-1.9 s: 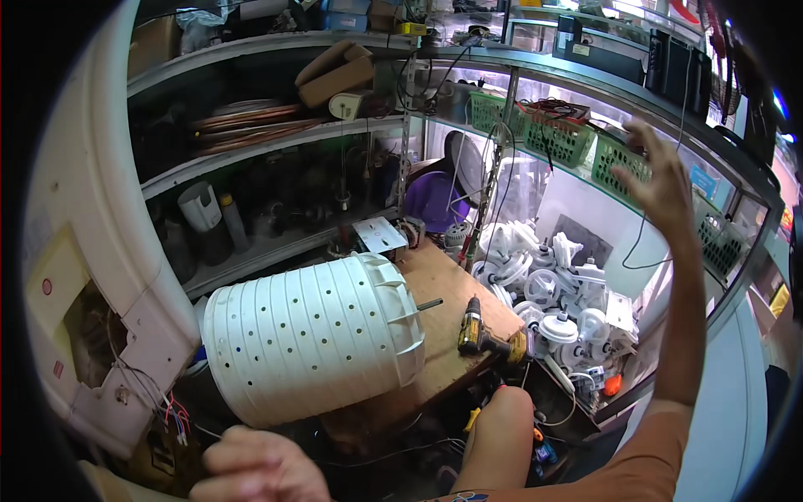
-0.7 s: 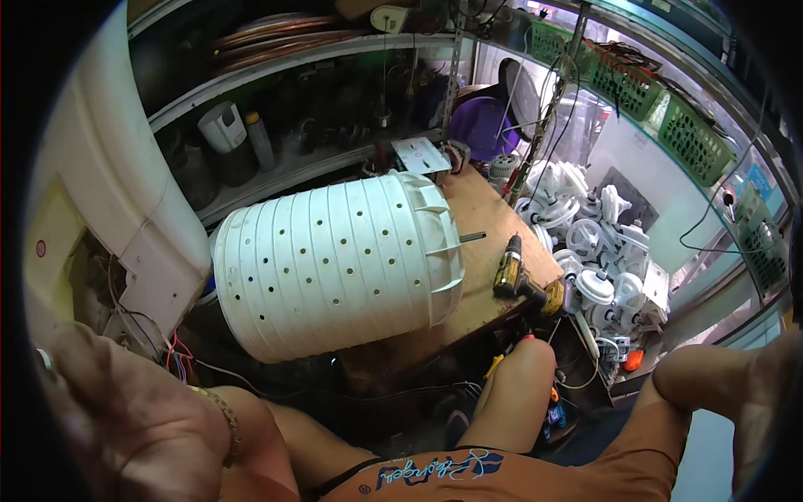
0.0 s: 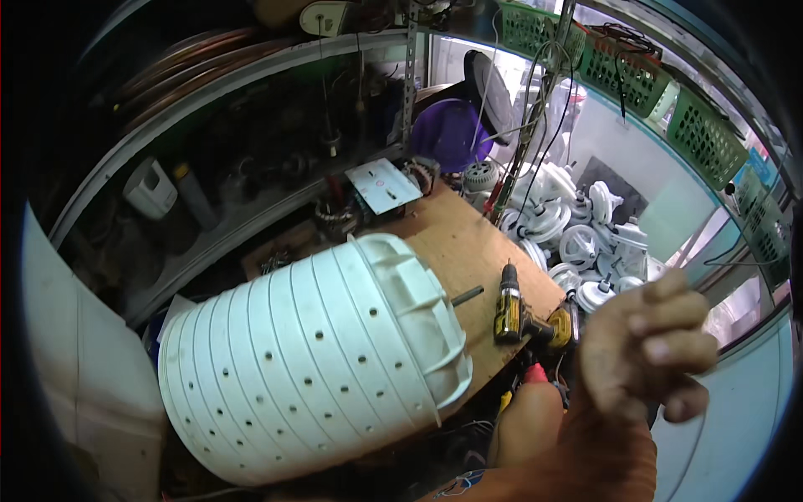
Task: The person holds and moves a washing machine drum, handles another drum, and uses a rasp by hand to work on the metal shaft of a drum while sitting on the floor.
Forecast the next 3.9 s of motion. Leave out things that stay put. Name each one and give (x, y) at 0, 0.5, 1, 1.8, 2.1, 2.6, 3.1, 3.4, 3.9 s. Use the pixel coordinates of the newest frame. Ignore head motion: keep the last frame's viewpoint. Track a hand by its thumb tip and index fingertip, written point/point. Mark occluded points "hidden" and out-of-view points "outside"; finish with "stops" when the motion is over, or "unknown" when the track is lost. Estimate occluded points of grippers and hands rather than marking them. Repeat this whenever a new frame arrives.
purple and white washer lid: hidden hidden hidden hidden hidden hidden hidden (781, 223) (671, 113)
right hand: (615, 441)/(680, 429) (589, 154)/(599, 113) (740, 338)/(746, 319) unknown

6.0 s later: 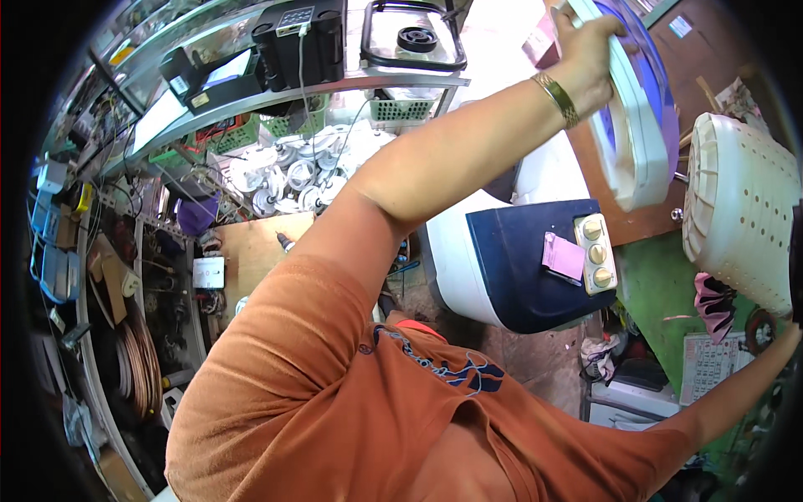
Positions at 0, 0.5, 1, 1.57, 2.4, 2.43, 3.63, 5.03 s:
purple and white washer lid: (631, 98) (544, 129) (524, 121) (505, 113) stops
cream perforated spin drum: hidden hidden (626, 170) (264, 259) (250, 239) stops
left hand: (615, 28)/(581, 5) (515, 99)/(516, 97) (453, 196)/(450, 177) (286, 313)/(300, 288) (282, 277)/(285, 265) stops

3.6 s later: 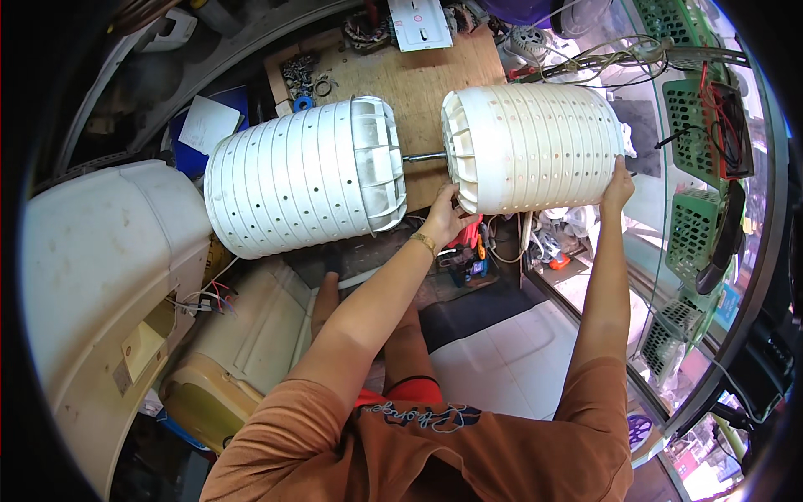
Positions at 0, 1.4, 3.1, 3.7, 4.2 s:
purple and white washer lid: (642, 434) (642, 434) (642, 434) (611, 457) outside
cream perforated spin drum: (533, 148) (537, 152) outside outside outside
left hand: (459, 184)/(463, 181) (459, 183)/(468, 184) (546, 448)/(565, 421) (617, 478)/(621, 469) outside
right hand: (621, 157)/(609, 161) (621, 163)/(609, 172) outside outside outside

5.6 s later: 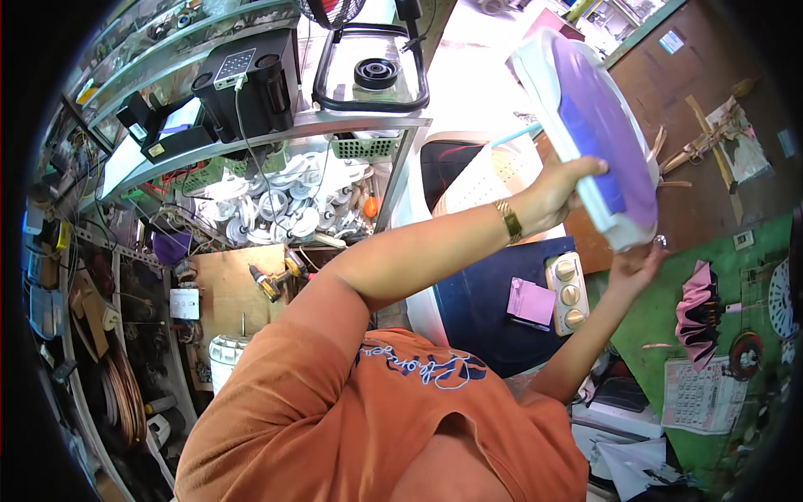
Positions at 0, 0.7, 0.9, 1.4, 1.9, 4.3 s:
purple and white washer lid: (592, 136) (688, 173) (631, 168) (482, 179) (503, 175) hidden
left hand: (603, 167)/(605, 158) (697, 276)/(676, 186) (657, 237)/(629, 178) (472, 224)/(465, 218) (236, 348)/(235, 341) (292, 409)/(284, 411)
right hand: (664, 258)/(659, 236) (703, 322)/(708, 312) (684, 294)/(686, 285) (548, 235)/(562, 226) (550, 212)/(571, 207) (322, 341)/(328, 341)

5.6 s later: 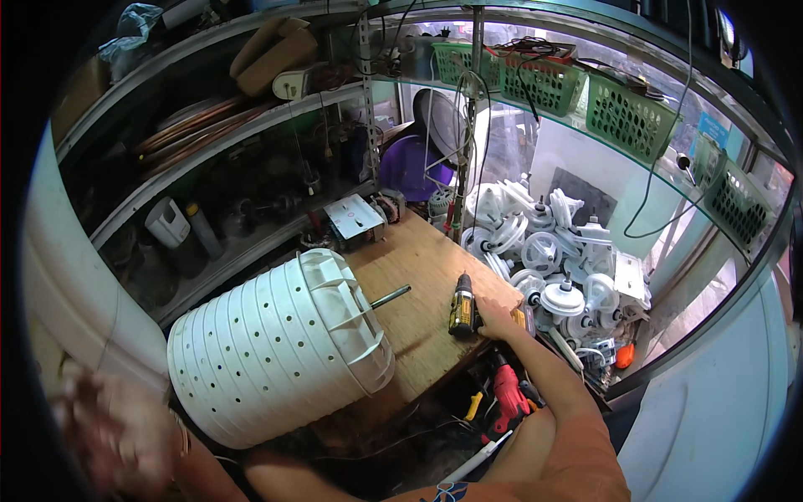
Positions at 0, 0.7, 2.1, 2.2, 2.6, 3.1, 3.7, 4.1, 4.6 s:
red angle grinder: (329, 78) (329, 78) (340, 77) (336, 77) (338, 99) (489, 262) (546, 341) (544, 347) (534, 350)
yellow and black cordless drill: (472, 311) (461, 275) (462, 280) (461, 279) (462, 277) (496, 354) stops
right hand: (483, 331)/(480, 296) (468, 287)/(456, 263) (443, 323)/(438, 296) (442, 323)/(437, 296) (439, 310)/(438, 286) (530, 199)/(477, 202) (541, 326)/(538, 312) (555, 313)/(540, 315) (543, 322)/(528, 320)

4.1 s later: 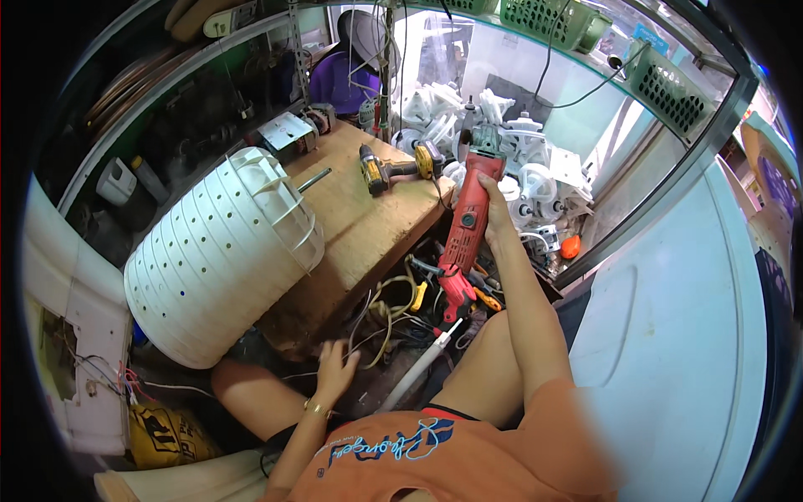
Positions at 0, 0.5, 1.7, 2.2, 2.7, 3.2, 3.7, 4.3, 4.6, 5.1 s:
red angle grinder: (472, 207) (459, 204) (366, 245) (392, 270) (433, 263) (420, 210) (425, 190) (430, 173) (422, 171) (419, 183)
left hand: (356, 359)/(347, 344) (426, 321)/(421, 282) (379, 285)/(371, 250) (402, 319)/(397, 282) (428, 318)/(415, 280) (414, 273)/(404, 249) (421, 251)/(411, 234) (446, 222)/(417, 194) (439, 234)/(406, 203) (433, 253)/(408, 227)
right hand: (480, 176)/(467, 182) (466, 179)/(452, 184) (405, 302)/(404, 294) (451, 240)/(448, 234) (527, 176)/(522, 179) (524, 229)/(526, 223) (514, 237)/(515, 229) (430, 202)/(428, 193) (412, 182)/(417, 174) (430, 180)/(405, 176)

